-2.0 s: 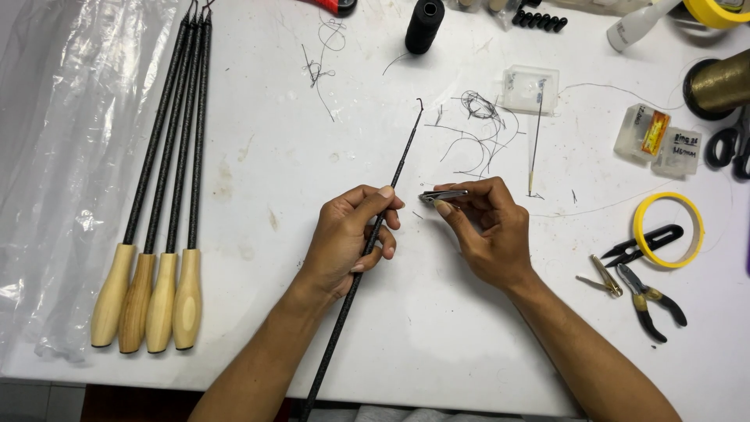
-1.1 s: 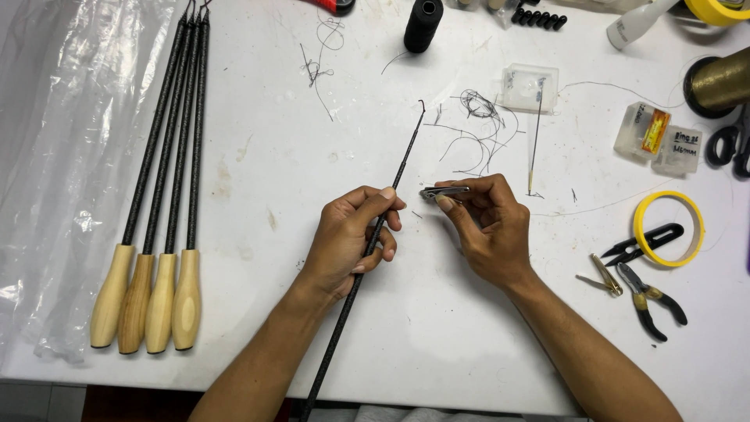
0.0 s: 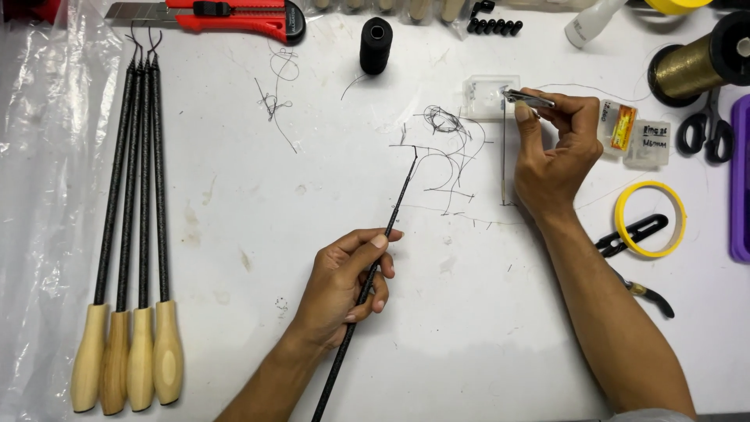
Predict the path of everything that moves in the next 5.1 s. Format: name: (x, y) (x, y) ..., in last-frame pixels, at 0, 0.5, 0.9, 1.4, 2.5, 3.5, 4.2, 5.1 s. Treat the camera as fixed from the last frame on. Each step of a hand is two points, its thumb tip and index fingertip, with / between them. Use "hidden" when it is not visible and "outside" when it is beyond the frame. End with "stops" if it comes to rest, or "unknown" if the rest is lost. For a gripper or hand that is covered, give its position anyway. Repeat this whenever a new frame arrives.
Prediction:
thin black rod with a curved string tip: (362, 298) (363, 293) (362, 294) (363, 295) (429, 383) (444, 381) (445, 368) (443, 368)
silver nail clipper: (529, 98) (523, 100) (521, 99) (523, 100) (590, 292) (530, 343) (519, 338) (520, 338)
left hand: (384, 239)/(401, 239) (381, 238)/(399, 238) (382, 238)/(400, 238) (383, 238)/(402, 238) (462, 322)/(480, 314) (475, 329)/(485, 327) (467, 323)/(478, 323) (469, 322)/(479, 324)
right hand: (522, 103)/(543, 99) (514, 104)/(536, 101) (514, 104)/(534, 101) (515, 104)/(535, 102) (583, 306)/(626, 304) (526, 358)/(562, 353) (516, 356)/(548, 348) (511, 350)/(550, 345)

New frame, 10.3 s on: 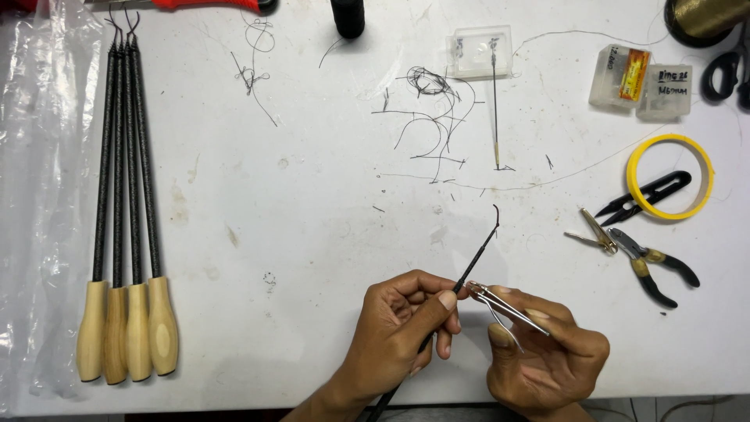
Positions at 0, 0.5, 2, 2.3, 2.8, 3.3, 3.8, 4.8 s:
thin black rod with a curved string tip: (424, 346) (427, 359) (431, 368) stops
silver nail clipper: (509, 311) (544, 319) (540, 323) (541, 323) (540, 324) (534, 340) (534, 340) (524, 338)
left hand: (453, 294)/(467, 300) (459, 305)/(481, 310) (469, 310)/(488, 325) (468, 311)/(487, 326) (467, 311)/(484, 327) stops
right hand: (497, 330)/(546, 319) (531, 339)/(586, 330) (530, 345)/(582, 332) (530, 346)/(582, 333) (529, 348)/(580, 334) (523, 365)/(577, 347) (522, 363)/(575, 347) (511, 360)/(559, 348)

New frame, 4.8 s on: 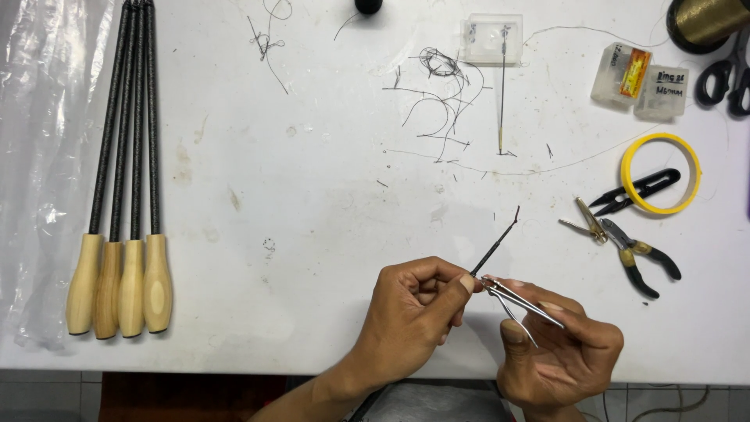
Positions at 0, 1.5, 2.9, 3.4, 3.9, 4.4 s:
right hand: (508, 325)/(555, 314) (505, 326)/(555, 314) (522, 325)/(570, 312) (521, 325)/(568, 311) (507, 319)/(552, 309) (503, 317)/(546, 305)

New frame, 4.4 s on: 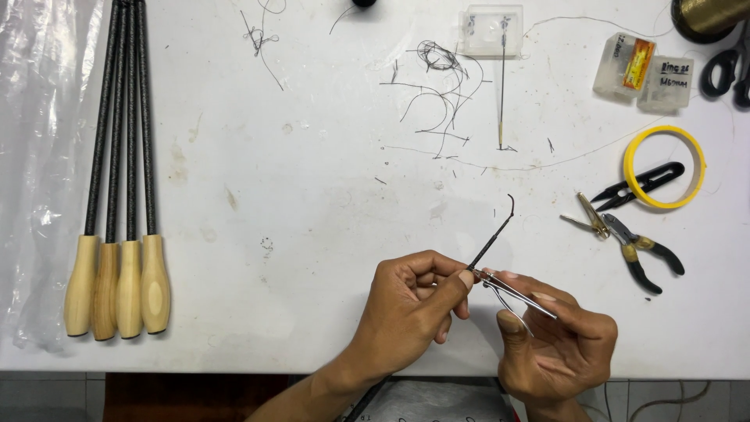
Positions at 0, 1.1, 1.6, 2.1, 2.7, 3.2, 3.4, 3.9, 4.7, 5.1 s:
silver nail clipper: (516, 297) (511, 297) (512, 299) (511, 300) (511, 299) (511, 299) (511, 299) (513, 299) (530, 297) (539, 294)
right hand: (503, 316)/(547, 304) (503, 314)/(542, 303) (502, 314)/(542, 306) (502, 314)/(541, 307) (500, 314)/(541, 306) (502, 314)/(543, 306) (504, 314)/(543, 306) (504, 314)/(546, 305) (520, 317)/(566, 309) (529, 314)/(573, 301)

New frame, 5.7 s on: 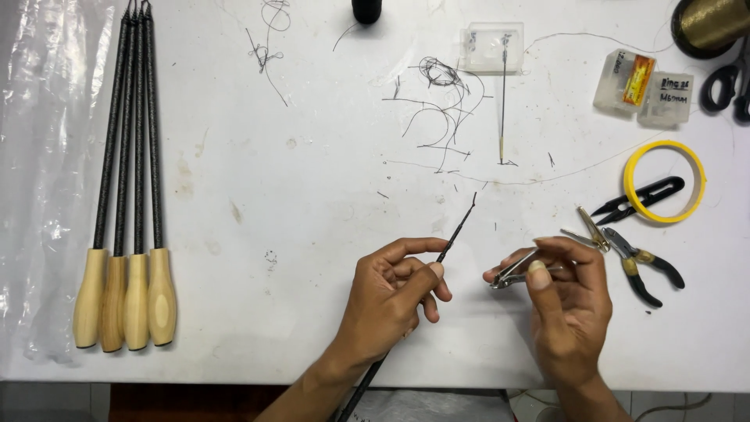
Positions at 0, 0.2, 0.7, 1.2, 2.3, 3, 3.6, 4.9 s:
thin black rod with a curved string tip: (403, 320) (401, 309) (390, 296) (391, 285) (361, 288) (337, 276) (339, 270) (339, 269)
silver nail clipper: (514, 268) (509, 251) (479, 211) hidden (468, 168) (409, 148) (406, 151) (406, 156)
left hand: (441, 267)/(452, 251) (427, 254)/(446, 244) (401, 219)/(434, 240) (405, 212)/(420, 246) (388, 204)/(400, 220) (355, 189)/(373, 193) stops
right hand: (537, 270)/(545, 244) (525, 247)/(513, 213) (446, 197)/(442, 214) (447, 175)/(455, 193) (446, 169)/(443, 159) (413, 158)/(423, 126) (407, 167)/(417, 143) (409, 166)/(414, 148)

